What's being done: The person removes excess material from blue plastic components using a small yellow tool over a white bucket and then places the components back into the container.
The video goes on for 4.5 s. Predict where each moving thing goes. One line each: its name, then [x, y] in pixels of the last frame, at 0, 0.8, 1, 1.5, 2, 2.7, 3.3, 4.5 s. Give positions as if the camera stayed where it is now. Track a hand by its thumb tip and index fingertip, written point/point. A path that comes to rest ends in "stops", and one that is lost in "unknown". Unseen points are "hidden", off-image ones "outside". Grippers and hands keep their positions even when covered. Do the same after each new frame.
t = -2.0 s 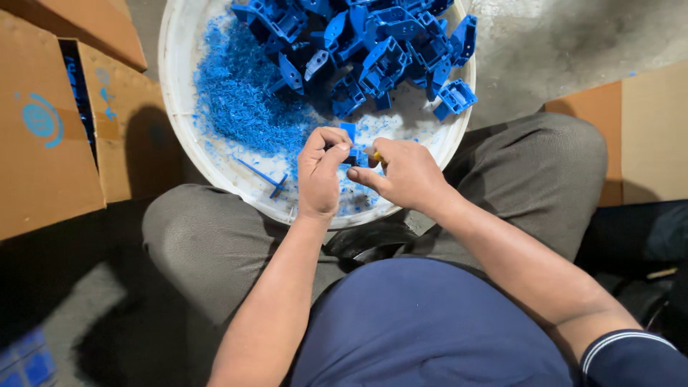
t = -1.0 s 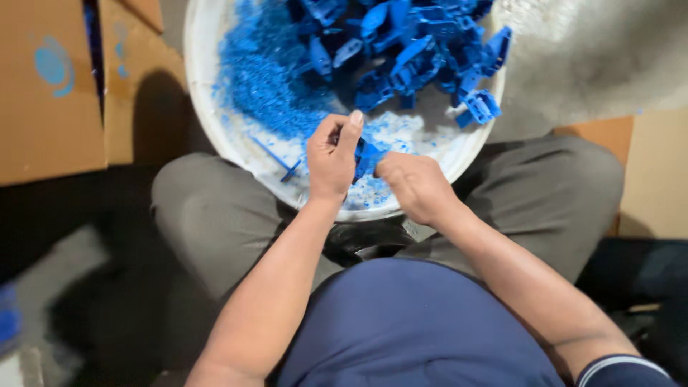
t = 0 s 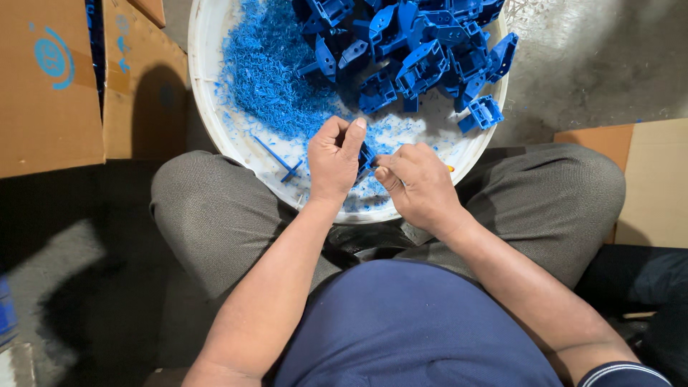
small yellow trimming tool: [411, 166] [399, 156] [401, 157] [393, 160] [389, 165] [383, 171] [387, 174] [390, 176]
left hand: [362, 123]/[356, 142] [369, 123]/[368, 135] [373, 126]/[370, 141] [375, 130]/[368, 146] [378, 131]/[368, 149] [377, 128]/[367, 147] [377, 126]/[367, 146] [371, 124]/[363, 146]
right hand: [375, 173]/[377, 164] [399, 155]/[394, 144] [379, 176]/[392, 150] [363, 191]/[389, 163] [360, 195]/[387, 166] [358, 192]/[391, 176] stops

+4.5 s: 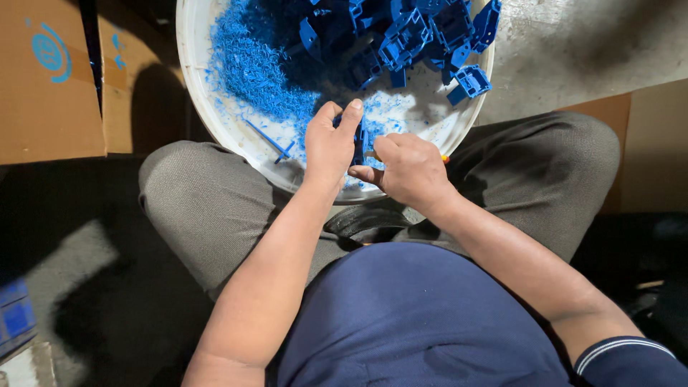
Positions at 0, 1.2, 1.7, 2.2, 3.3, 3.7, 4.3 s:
small yellow trimming tool: [381, 155] [380, 155] hidden hidden hidden hidden [412, 141]
left hand: [358, 103]/[352, 127] [326, 99]/[338, 116] [359, 110]/[356, 122] [361, 109]/[356, 120] [376, 115]/[365, 125] [358, 107]/[347, 116] [372, 126]/[360, 131]
right hand: [351, 172]/[379, 157] [356, 156]/[383, 164] [383, 126]/[390, 128] [379, 143]/[386, 143] [379, 152]/[392, 146] [377, 157]/[383, 161] [373, 149]/[392, 139]

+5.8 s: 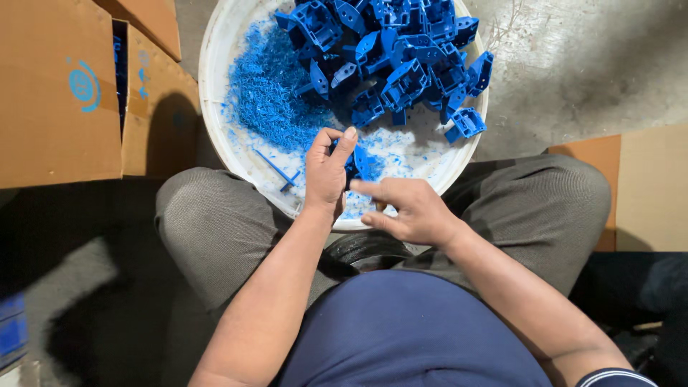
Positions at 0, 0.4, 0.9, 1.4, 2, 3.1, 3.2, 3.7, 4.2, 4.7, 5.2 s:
blue plastic component: [356, 163] [357, 167] [360, 170] [361, 168] [361, 164] [360, 162] [364, 163] [371, 173] stops
small yellow trimming tool: hidden [391, 174] [394, 176] [380, 185] [389, 174] [391, 186] [390, 180] [398, 169] [391, 170] [388, 174] [386, 186]
left hand: [351, 134]/[348, 144] [352, 134]/[350, 144] [359, 137]/[354, 151] [367, 139]/[356, 150] [344, 130]/[350, 153] [348, 131]/[349, 131] [357, 135]/[353, 131] [365, 145]/[365, 142] [367, 147]/[365, 147] stops
right hand: [365, 221]/[356, 182] [368, 196]/[380, 163] [358, 193]/[380, 174] [357, 198]/[383, 194] [362, 194]/[384, 173] [368, 196]/[387, 192] [369, 189]/[383, 183] [380, 175]/[385, 173] [362, 206]/[386, 173] [358, 206]/[386, 176] [359, 201]/[393, 191]

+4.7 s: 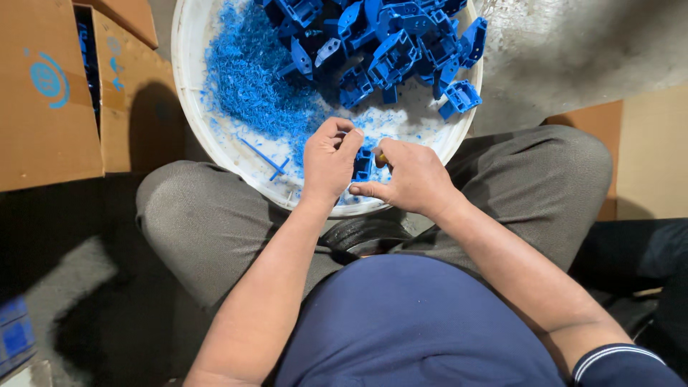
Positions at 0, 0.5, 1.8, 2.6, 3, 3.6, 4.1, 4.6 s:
right hand: [353, 193]/[381, 161] [354, 188]/[389, 175] [362, 173]/[388, 156] stops

